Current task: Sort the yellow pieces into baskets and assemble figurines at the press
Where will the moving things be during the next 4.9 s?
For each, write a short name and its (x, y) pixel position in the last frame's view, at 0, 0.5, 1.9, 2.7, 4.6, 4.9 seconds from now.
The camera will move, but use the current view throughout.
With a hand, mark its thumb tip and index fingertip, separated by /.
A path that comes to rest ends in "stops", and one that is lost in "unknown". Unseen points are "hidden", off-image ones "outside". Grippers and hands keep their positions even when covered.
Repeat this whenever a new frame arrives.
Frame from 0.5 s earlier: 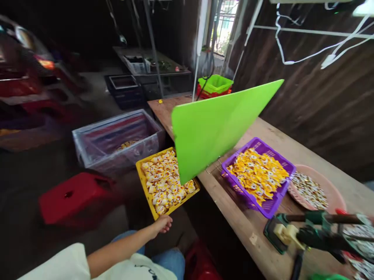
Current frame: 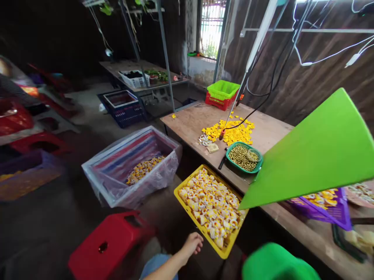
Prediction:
green oval mesh basket: hidden (173, 186) (194, 118) (201, 111) stops
handful of yellow plastic pieces: hidden hidden hidden (216, 128) (201, 113) (200, 115)
handful of yellow plastic pieces: hidden hidden hidden hidden (228, 115) (232, 124)
left hand: (203, 241)/(202, 242) (153, 178)/(155, 180) (190, 123)/(188, 125) (209, 131)/(213, 128) (204, 110)/(202, 108) (229, 118)/(228, 115)

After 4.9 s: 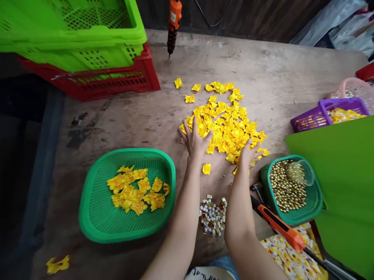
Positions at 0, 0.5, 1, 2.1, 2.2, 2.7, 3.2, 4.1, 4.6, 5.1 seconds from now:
handful of yellow plastic pieces: (223, 138) (217, 133) (213, 144) (138, 188) (138, 188) hidden hidden hidden hidden hidden
handful of yellow plastic pieces: hidden hidden hidden (205, 155) (208, 154) (135, 191) (136, 188) hidden hidden hidden
left hand: (210, 131)/(196, 119) (218, 135)/(212, 128) (217, 147)/(215, 141) (204, 156)/(202, 148) (210, 154)/(207, 148) (128, 195)/(112, 184) (178, 190)/(171, 177) (194, 146)/(180, 134) (194, 143)/(180, 130) (200, 127)/(183, 113)
right hand: (247, 139)/(253, 141) (222, 135)/(226, 131) (222, 148)/(224, 138) (208, 155)/(209, 149) (213, 154)/(214, 148) (138, 199)/(138, 182) (202, 177)/(198, 164) (188, 87)/(188, 79) (214, 79)/(217, 79) (239, 101)/(238, 100)

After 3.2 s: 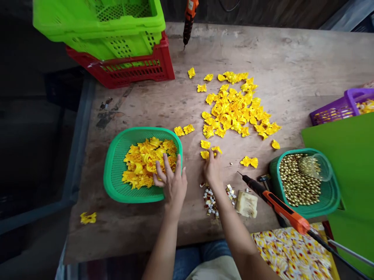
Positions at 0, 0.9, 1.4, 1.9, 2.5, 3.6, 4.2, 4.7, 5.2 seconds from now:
handful of yellow plastic pieces: hidden hidden (225, 104) (225, 104) (220, 106) (139, 149) stops
handful of yellow plastic pieces: hidden hidden hidden hidden hidden hidden hidden (219, 128) (219, 120)
left hand: (186, 168)/(181, 156) (203, 133)/(191, 120) (203, 129)/(191, 116) (210, 114)/(195, 101) (225, 107)/(219, 100) (139, 131)/(113, 113) (207, 81)/(204, 71) (206, 122)/(201, 110) unknown
right hand: (209, 162)/(206, 150) (200, 75)/(201, 67) (227, 66)/(231, 67) (252, 89)/(251, 89) (227, 103)/(225, 99) (220, 86)/(219, 82) (219, 81)/(217, 79) (235, 120)/(236, 113) (221, 121)/(224, 117)

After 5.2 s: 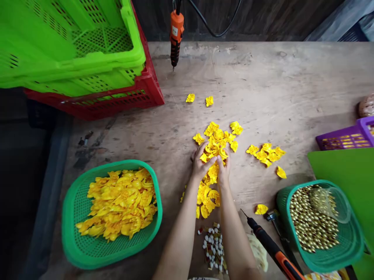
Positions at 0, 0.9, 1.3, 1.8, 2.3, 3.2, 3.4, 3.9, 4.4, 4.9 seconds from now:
handful of yellow plastic pieces: (214, 149) (108, 207) (118, 203) (118, 203) hidden hidden hidden hidden hidden hidden
handful of yellow plastic pieces: hidden hidden hidden hidden (204, 164) (203, 165) (202, 163) (184, 177) (112, 211) (117, 207)
handful of yellow plastic pieces: hidden hidden hidden hidden hidden hidden hidden hidden (208, 218) (203, 188)
right hand: (217, 156)/(220, 148) (101, 224)/(108, 201) (201, 168)/(203, 155) (240, 147)/(242, 144) (186, 105)/(187, 98) (208, 156)/(208, 148) (208, 163)/(206, 156) (191, 182)/(186, 173) (127, 223)/(126, 203) (206, 197)/(211, 180)

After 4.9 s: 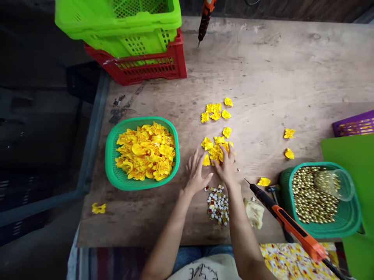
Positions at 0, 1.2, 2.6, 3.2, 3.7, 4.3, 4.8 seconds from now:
handful of yellow plastic pieces: (216, 151) (141, 150) (146, 149) hidden hidden hidden hidden
handful of yellow plastic pieces: (215, 112) (215, 112) (215, 112) (219, 118) (206, 136) (145, 150) hidden
left hand: (211, 174)/(204, 154) (137, 144)/(135, 135) (211, 144)/(199, 124) (217, 125)/(213, 114) (208, 136)/(205, 124) (140, 152)/(134, 145) (209, 188)/(211, 173)
right hand: (216, 161)/(222, 148) (139, 140)/(135, 138) (249, 126)/(249, 123) (217, 117)/(213, 115) (209, 129)/(204, 128) (204, 124)/(202, 118) (216, 162)/(224, 148)

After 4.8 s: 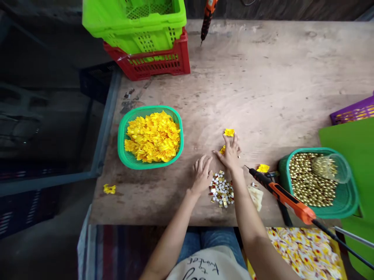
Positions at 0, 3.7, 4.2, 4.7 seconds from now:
green oval mesh basket: (151, 137) (158, 212) (153, 251) outside
left hand: (210, 172)/(213, 158) (165, 239)/(152, 224) unknown
right hand: (218, 149)/(225, 136) (213, 197)/(220, 185) (249, 256)/(248, 245) outside/(200, 279)

